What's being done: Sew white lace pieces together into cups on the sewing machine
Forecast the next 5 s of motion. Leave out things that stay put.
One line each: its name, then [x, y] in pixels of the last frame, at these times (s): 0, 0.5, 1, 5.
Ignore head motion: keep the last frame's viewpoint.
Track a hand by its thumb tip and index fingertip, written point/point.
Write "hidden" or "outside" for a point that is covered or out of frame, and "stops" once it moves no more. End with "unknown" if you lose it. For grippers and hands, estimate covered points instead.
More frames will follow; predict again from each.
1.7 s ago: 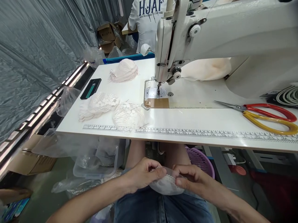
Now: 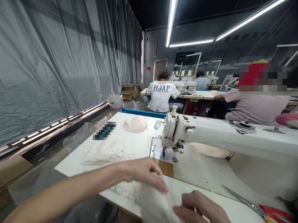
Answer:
white lace cup piece: [157, 203] [160, 183] [157, 167] outside
bunch of white lace pieces: [128, 188] [128, 188] [128, 188] outside
left hand: [172, 197]/[163, 191] [159, 165]/[162, 170] [156, 156]/[161, 157] outside

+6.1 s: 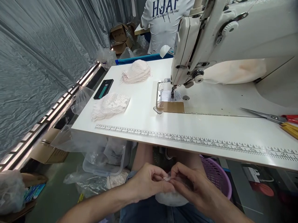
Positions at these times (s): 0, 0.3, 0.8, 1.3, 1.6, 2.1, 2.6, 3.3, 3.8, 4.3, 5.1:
left hand: [179, 191]/[172, 189] [171, 189]/[162, 189] [169, 191]/[168, 193] [171, 195]/[167, 194] [166, 196]/[167, 194] [169, 199]/[169, 193] [168, 197]/[166, 193] [173, 199]/[170, 194] [169, 200]/[167, 195] [165, 196]/[166, 187] [162, 195]/[162, 185]
right hand: [172, 179]/[173, 184] [180, 185]/[181, 192] [176, 209]/[168, 184] [173, 192]/[175, 192] [175, 196]/[178, 200] [178, 201]/[179, 201] [178, 199]/[182, 205] [177, 200]/[179, 204] [174, 200]/[179, 201] [171, 193]/[176, 199] [172, 194]/[179, 200]

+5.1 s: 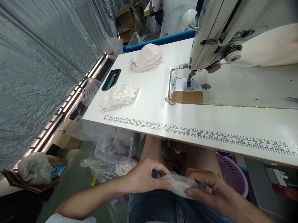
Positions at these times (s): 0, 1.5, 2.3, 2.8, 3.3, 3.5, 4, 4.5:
white lace cup piece: [180, 185] [183, 188] [178, 188] [178, 191] [174, 163] [184, 152] [239, 92] [195, 122]
bunch of white lace pieces: hidden hidden hidden hidden [203, 150] [271, 104] outside outside
left hand: [174, 190]/[173, 179] [184, 197]/[181, 190] [181, 191]/[178, 186] [181, 188]/[176, 188] [202, 173]/[185, 157] [220, 152]/[200, 143] [229, 83]/[218, 88] [181, 125]/[181, 128]
right hand: [185, 191]/[192, 196] [185, 195]/[190, 200] [185, 190]/[191, 198] [187, 186]/[199, 200] [268, 135]/[252, 149] outside [295, 78]/[266, 93] [205, 126]/[204, 132]

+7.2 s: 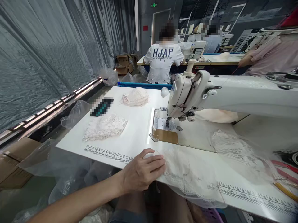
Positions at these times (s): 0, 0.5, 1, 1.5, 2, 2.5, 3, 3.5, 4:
white lace cup piece: [189, 177] [189, 173] [174, 158] [174, 135] [175, 133] [178, 127] stops
left hand: [155, 168]/[168, 167] [155, 169]/[167, 166] [156, 153]/[168, 155] [162, 128]/[168, 127] [163, 128]/[170, 125] [165, 130]/[169, 130] stops

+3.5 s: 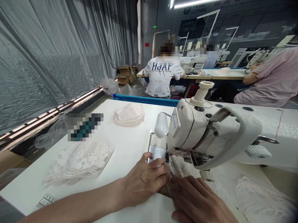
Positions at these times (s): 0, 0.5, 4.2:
white lace cup piece: [182, 170] [180, 170] outside
bunch of white lace pieces: [262, 198] [262, 198] outside
right hand: [177, 204]/[171, 195] [177, 192]/[173, 168] unknown

